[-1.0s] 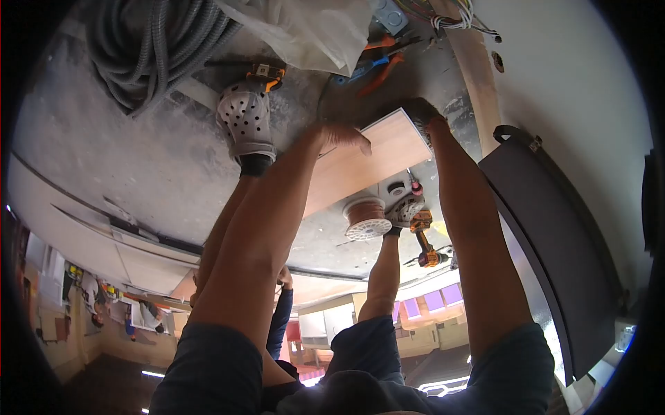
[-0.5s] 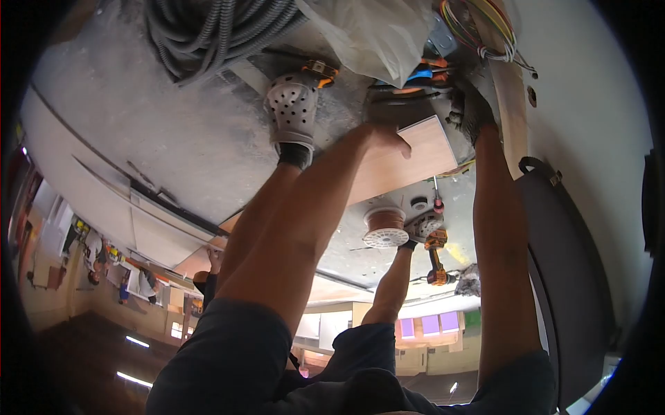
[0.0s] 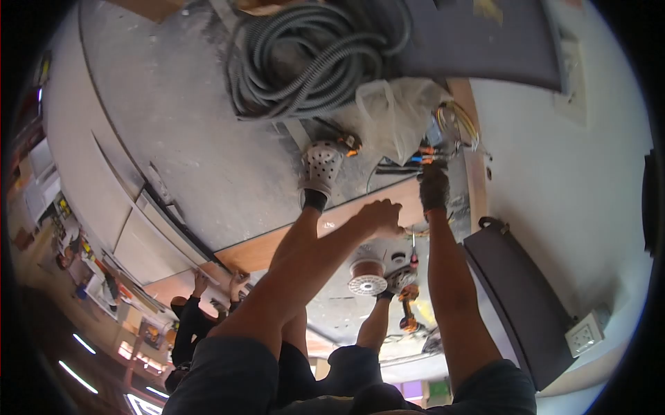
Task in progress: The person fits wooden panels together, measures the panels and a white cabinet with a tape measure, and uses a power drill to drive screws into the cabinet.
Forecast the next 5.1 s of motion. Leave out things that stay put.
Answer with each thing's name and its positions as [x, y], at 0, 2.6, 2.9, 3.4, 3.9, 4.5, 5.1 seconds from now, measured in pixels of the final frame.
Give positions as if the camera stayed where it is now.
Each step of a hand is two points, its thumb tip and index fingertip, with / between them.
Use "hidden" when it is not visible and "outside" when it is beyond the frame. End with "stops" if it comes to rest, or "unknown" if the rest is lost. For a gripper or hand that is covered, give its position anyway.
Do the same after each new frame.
orange cordless drill: [408, 311] [408, 311] [408, 311] [408, 311] [417, 336] outside outside
long wooden panel: [327, 224] hidden hidden hidden hidden [245, 395] [245, 395]
spade drill bit: hidden [209, 307] hidden hidden hidden outside outside
small screwdriver bit: hidden hidden [433, 316] [433, 316] [438, 338] outside outside
left hand: [400, 231]/[396, 205] [195, 257]/[197, 233] [430, 396]/[421, 395] [423, 351]/[424, 344] [420, 351]/[418, 347] outside outside
right hand: [425, 170]/[427, 165] [391, 376]/[388, 370] [410, 388]/[412, 379] [407, 321]/[412, 317] [414, 335]/[419, 332] outside outside

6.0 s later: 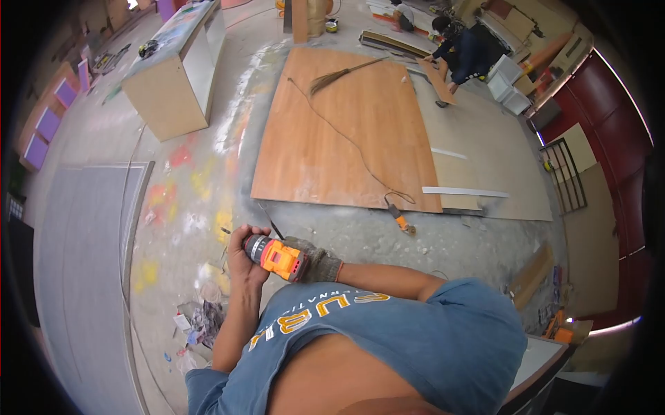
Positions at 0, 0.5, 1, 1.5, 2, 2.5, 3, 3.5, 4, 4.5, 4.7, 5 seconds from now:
orange cordless drill: [279, 257] [300, 260] [305, 260] [315, 255] [293, 257] [288, 257] [287, 254] [287, 262] [291, 260] [286, 225] [265, 196] [255, 213]
spade drill bit: [273, 225] [281, 229] [251, 237] [212, 256] [216, 232] [223, 224] [224, 209] [226, 210] [227, 202] [220, 173] [201, 149] [213, 187]
small screwdriver bit: [226, 230] [204, 254] [203, 258] [201, 263] [213, 242] [219, 234] [221, 221] [225, 222] [227, 220] [213, 200] [195, 167] [218, 197]
left hand: [244, 229]/[247, 235] [197, 243]/[214, 246] [256, 246]/[262, 249] [204, 250]/[216, 252] [218, 230]/[229, 236] [224, 218]/[238, 223] [227, 205]/[241, 212] [234, 207]/[246, 217] [237, 210]/[249, 218] [219, 184]/[237, 182] [201, 155]/[217, 153] [221, 187]/[231, 190]
right hand: [278, 268]/[273, 263] [285, 287]/[278, 275] [292, 293]/[281, 278] [292, 288]/[288, 274] [285, 279]/[279, 262] [288, 261]/[277, 247] [289, 255]/[276, 249] [285, 270]/[277, 257] [286, 275]/[282, 264] [274, 239]/[272, 229] [254, 212]/[253, 204] [251, 215]/[248, 213]

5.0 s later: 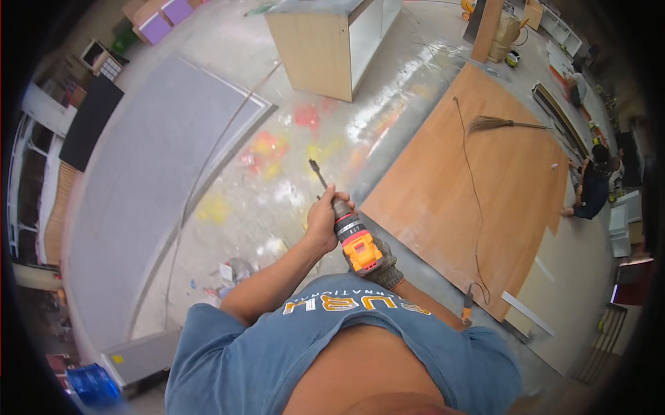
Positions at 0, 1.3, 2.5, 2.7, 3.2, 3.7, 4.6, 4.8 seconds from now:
orange cordless drill: [356, 243] [415, 89] outside outside [392, 2] [390, 7] stops
spade drill bit: [319, 175] [421, 58] outside outside [389, 8] [388, 12] stops
left hand: [333, 187]/[345, 198] [413, 61]/[412, 66] outside outside [410, 7]/[409, 6] [401, 11]/[401, 10] stops
right hand: [351, 251]/[349, 242] [409, 100]/[415, 97] outside outside [396, 3]/[396, 2] [393, 9]/[393, 8] stops

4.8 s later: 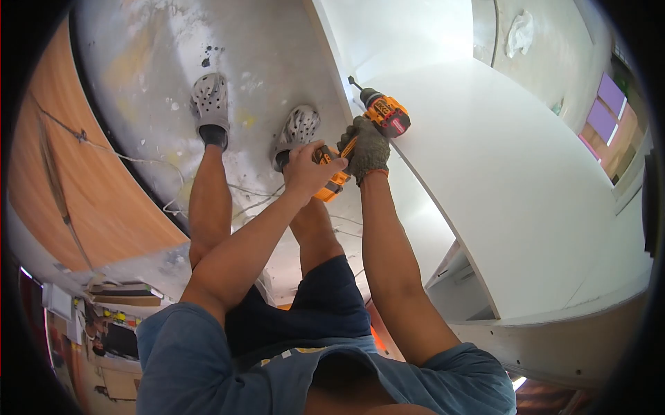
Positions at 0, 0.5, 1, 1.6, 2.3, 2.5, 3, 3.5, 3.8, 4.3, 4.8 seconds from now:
orange cordless drill: [380, 117] [385, 109] [388, 111] [385, 116] [390, 91] [389, 87] [384, 82] [372, 81] [382, 76] [372, 88] [379, 84]
spade drill bit: [355, 84] [355, 72] [360, 76] [358, 85] [358, 66] [356, 62] [352, 54] [345, 50] [352, 48] [350, 55] [352, 47]
left hand: [340, 162]/[318, 147] [342, 158]/[322, 136] [348, 160]/[327, 140] [346, 175]/[334, 143] [358, 158]/[339, 126] [356, 162]/[337, 120] [343, 155]/[331, 117] [326, 150]/[321, 112] [338, 147]/[331, 109] [316, 150]/[313, 113] [333, 154]/[326, 116]
right hand: [358, 121]/[360, 121] [361, 113]/[363, 114] [366, 115]/[366, 117] [361, 119]/[362, 121] [364, 98]/[367, 99] [363, 93]/[365, 95] [355, 90]/[357, 92] [343, 86]/[344, 89] [353, 82]/[354, 86] [340, 90]/[340, 94] [349, 89]/[350, 92]

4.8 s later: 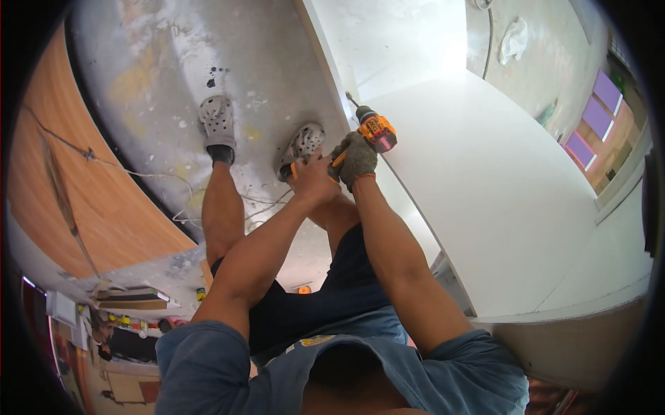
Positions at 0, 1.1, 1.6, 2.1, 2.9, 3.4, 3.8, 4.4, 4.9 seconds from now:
orange cordless drill: [374, 133] [375, 137] [372, 131] [374, 132] [375, 129] [370, 135] [374, 135] [385, 149] [388, 156]
spade drill bit: [352, 100] [355, 105] [355, 100] [354, 102] [353, 103] [350, 108] [351, 114] [364, 123] [366, 130]
left hand: [337, 191]/[330, 158] [342, 193]/[332, 161] [339, 189]/[326, 157] [347, 194]/[336, 161] [352, 193]/[336, 162] [350, 197]/[336, 165] [349, 201]/[336, 170] [356, 211]/[344, 180] [357, 215]/[345, 185]
right hand: [349, 137]/[350, 140] [349, 141]/[349, 145] [348, 134]/[350, 136] [351, 137]/[353, 139] [352, 138]/[351, 140] [349, 143]/[347, 145] [352, 144]/[352, 148] [363, 157]/[364, 159] [365, 163]/[366, 164]

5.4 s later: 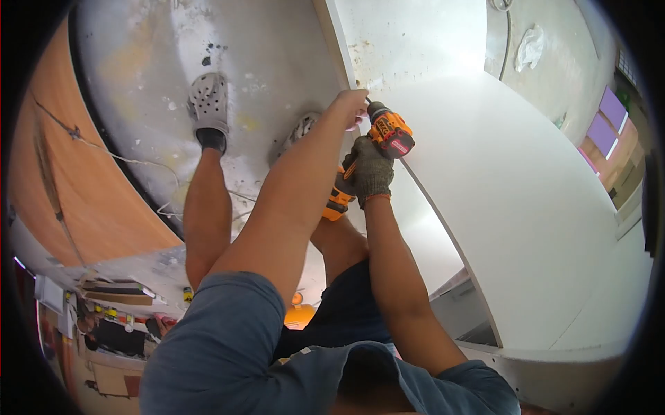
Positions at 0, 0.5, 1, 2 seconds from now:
orange cordless drill: [388, 135] [383, 194] hidden hidden
spade drill bit: [367, 100] [360, 63] hidden hidden
left hand: [365, 97]/[365, 104] [379, 76]/[385, 86] unknown
right hand: [360, 143]/[359, 145] [341, 200]/[353, 190] unknown

